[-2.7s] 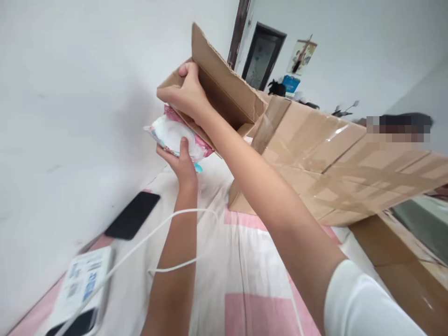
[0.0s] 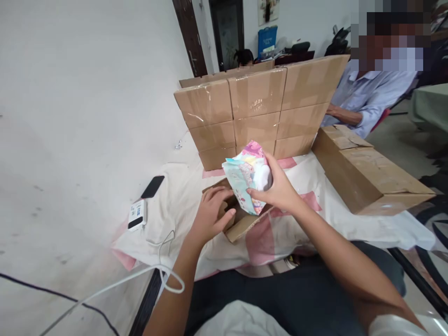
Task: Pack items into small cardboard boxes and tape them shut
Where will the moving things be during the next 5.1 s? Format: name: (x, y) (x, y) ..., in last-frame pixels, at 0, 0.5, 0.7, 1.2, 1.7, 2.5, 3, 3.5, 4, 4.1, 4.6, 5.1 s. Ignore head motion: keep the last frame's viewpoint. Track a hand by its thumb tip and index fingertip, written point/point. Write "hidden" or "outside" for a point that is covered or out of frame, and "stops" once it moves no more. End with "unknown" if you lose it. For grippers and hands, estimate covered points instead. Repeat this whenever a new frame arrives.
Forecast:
pink wet wipes pack: (249, 177) (238, 196) (237, 214) (238, 214) (238, 214) hidden hidden hidden hidden hidden hidden hidden
left hand: (235, 211)/(235, 194) (207, 224)/(210, 219) (201, 223)/(198, 223) (202, 227)/(193, 217) (208, 215)/(197, 195) (247, 225)/(245, 202) (244, 225)/(245, 202) (245, 224)/(244, 202) (244, 223)/(242, 203) (244, 223)/(242, 203) (245, 223)/(243, 203) (248, 224)/(248, 202)
right hand: (246, 190)/(256, 148) (244, 211)/(218, 187) (240, 223)/(215, 209) (234, 208)/(224, 201) (269, 204)/(256, 180) (286, 186)/(284, 186) (283, 192)/(285, 201) (277, 195)/(283, 203) (282, 188)/(286, 194) (282, 189)/(287, 192) (291, 195)/(302, 197) (292, 195)/(305, 202)

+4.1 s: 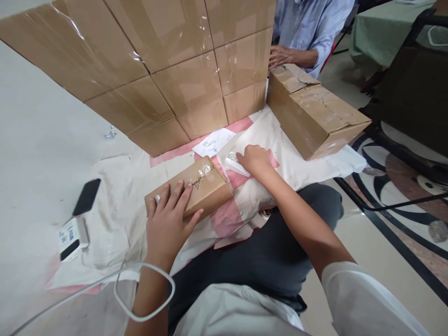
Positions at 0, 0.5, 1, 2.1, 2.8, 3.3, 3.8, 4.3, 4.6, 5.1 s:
small cardboard box: (192, 192) (192, 192) (192, 192) (184, 196) stops
white tape dispenser: (236, 163) (240, 164) (240, 164) (244, 164) (244, 164) (244, 164) (245, 164) (251, 154) stops
strip of clear tape: hidden hidden hidden hidden hidden hidden (262, 170) (274, 162) (276, 161) (271, 155)
left hand: (198, 207)/(190, 186) (198, 208)/(191, 185) (200, 208)/(192, 184) (254, 169)/(233, 153) (253, 170)/(233, 153) (252, 169)/(234, 153) (255, 169)/(236, 150) (260, 164)/(247, 137) (257, 178)/(244, 160) (266, 191)/(260, 178)
right hand: (238, 154)/(245, 156) (248, 159)/(258, 158) (249, 159)/(261, 162) unknown

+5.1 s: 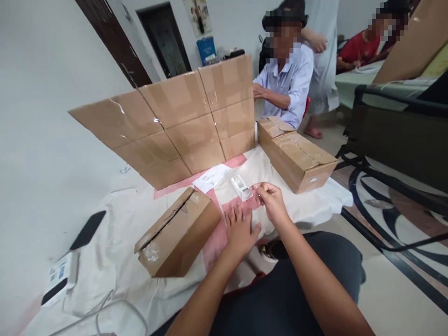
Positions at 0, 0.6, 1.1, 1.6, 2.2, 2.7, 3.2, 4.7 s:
strip of clear tape: (253, 190) (204, 236) (188, 241) (188, 235) (181, 200) (188, 196) (190, 200) hidden
left hand: (258, 225)/(252, 212) (203, 241)/(205, 235) (188, 242)/(188, 238) (177, 241)/(180, 246) (177, 199)/(177, 205) (184, 195)/(179, 201) (188, 196)/(181, 197) (184, 199)/(188, 207)
right hand: (255, 185)/(267, 201) (206, 239)/(231, 244) (191, 251)/(216, 251) (192, 232)/(210, 229) (194, 196)/(184, 196) (197, 193)/(189, 195) (196, 201)/(189, 187) (216, 171)/(213, 168)

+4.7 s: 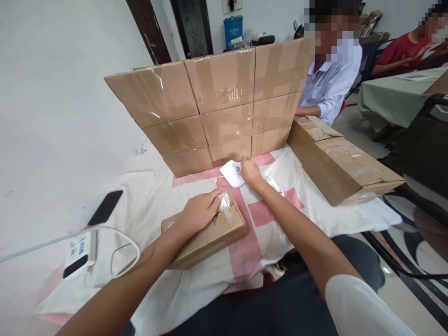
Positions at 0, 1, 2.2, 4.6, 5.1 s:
white paper sheet with labels: (233, 173) (245, 179) (245, 179) (227, 177) hidden
small cardboard box with torn flaps: hidden hidden hidden (146, 142) (153, 136)
left hand: (221, 196)/(221, 204) (223, 208)/(224, 206) (224, 209)/(225, 207) (142, 172)/(137, 174) (149, 161)/(154, 159)
right hand: (245, 168)/(241, 164) (243, 232)/(246, 227) (240, 237)/(231, 216) (228, 168)/(232, 168) (143, 137)/(149, 132)

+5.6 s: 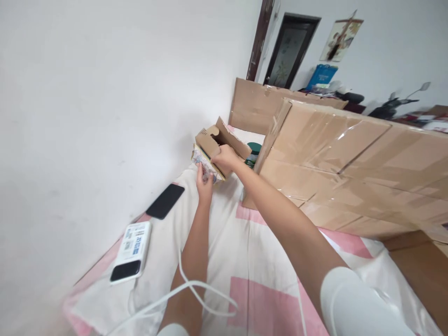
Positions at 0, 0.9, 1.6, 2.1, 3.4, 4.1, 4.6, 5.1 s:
small cardboard box with torn flaps: (221, 149) (326, 321) outside (338, 315) (311, 315) (310, 321) (321, 331) (321, 331)
blue and yellow packet: (236, 206) outside (353, 290) (326, 304) (307, 303) hidden hidden hidden
right hand: (211, 163)/(215, 156) outside outside outside outside/(361, 312) (402, 318)/(397, 332) (390, 316)/outside outside

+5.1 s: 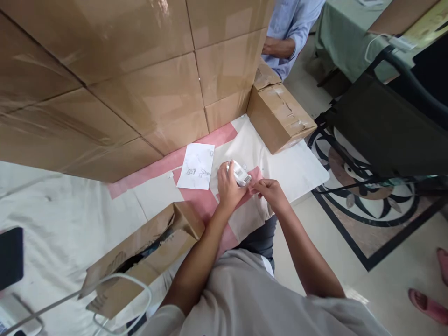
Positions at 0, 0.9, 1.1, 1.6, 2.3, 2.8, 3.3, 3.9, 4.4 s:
small cardboard box with torn flaps: (143, 259) (143, 259) (143, 259) (143, 259) (138, 256) (139, 253) (148, 249) (153, 248) (152, 247)
strip of clear tape: (253, 186) (253, 206) (244, 234) (205, 238) (146, 251) (145, 249) hidden hidden hidden
left hand: (250, 180)/(232, 161) (251, 209)/(249, 197) (242, 238)/(245, 232) outside (119, 280)/(97, 257) (117, 273)/(101, 247) (121, 296)/(55, 273) (120, 281)/(65, 264) (120, 277)/(71, 258)
right hand: (250, 182)/(264, 193) (257, 208)/(269, 224) (244, 239)/(260, 254) (187, 246)/(189, 232) (157, 256)/(144, 240) (157, 254)/(146, 239) (207, 173)/(202, 167) (208, 173)/(204, 171) (208, 175)/(204, 175)

